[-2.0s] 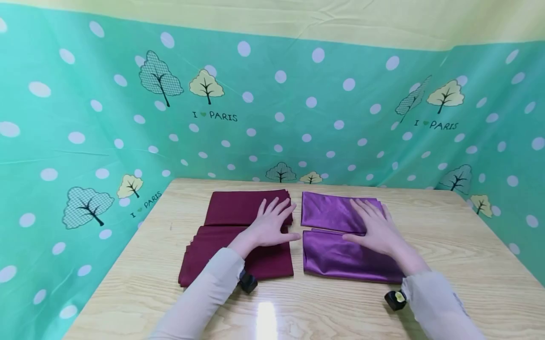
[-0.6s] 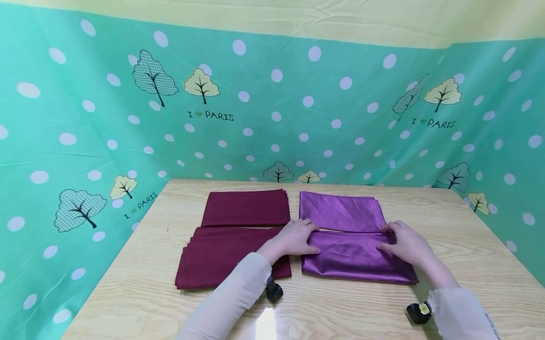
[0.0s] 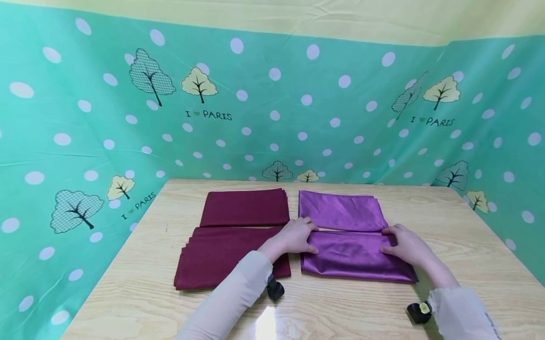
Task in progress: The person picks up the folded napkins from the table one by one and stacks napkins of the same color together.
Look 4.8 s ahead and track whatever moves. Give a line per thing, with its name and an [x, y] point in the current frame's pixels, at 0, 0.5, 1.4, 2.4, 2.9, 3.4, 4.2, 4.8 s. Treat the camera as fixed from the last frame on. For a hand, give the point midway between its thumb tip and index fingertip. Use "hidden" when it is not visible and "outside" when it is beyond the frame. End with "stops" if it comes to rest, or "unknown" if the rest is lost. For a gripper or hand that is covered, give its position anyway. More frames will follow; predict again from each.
folded purple satin napkin: [353, 255] [353, 255] [353, 258] [355, 256] [352, 246] [352, 239] [350, 220] [349, 209]
left hand: [317, 243] [317, 245] [316, 245] [314, 242] [311, 231] [308, 223] [309, 206] [308, 195]
right hand: [380, 243] [378, 243] [379, 249] [382, 242] [381, 232] [384, 223] [387, 208] [386, 193]

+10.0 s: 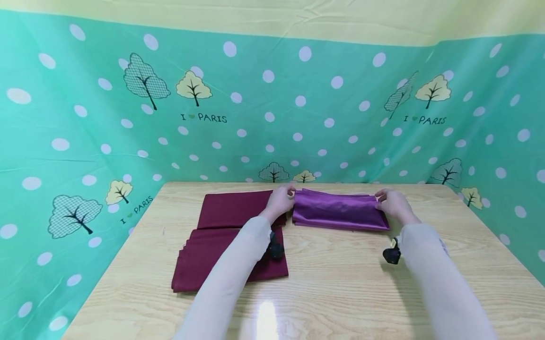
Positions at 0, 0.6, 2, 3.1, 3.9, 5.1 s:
left hand: [293, 194] [289, 199] [271, 217] [237, 235] [211, 245] [200, 250]
right hand: [375, 201] [374, 201] [338, 209] [299, 223] [274, 228] [268, 236]

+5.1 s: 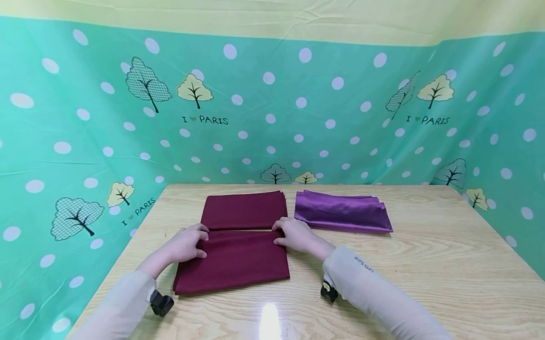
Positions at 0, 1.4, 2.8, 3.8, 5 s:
folded burgundy napkin: [235, 259] [234, 255] [236, 251] [240, 234] [241, 207]
left hand: [202, 252] [202, 242] [196, 236] [198, 219] [201, 193]
right hand: [269, 238] [268, 238] [271, 228] [274, 213] [275, 186]

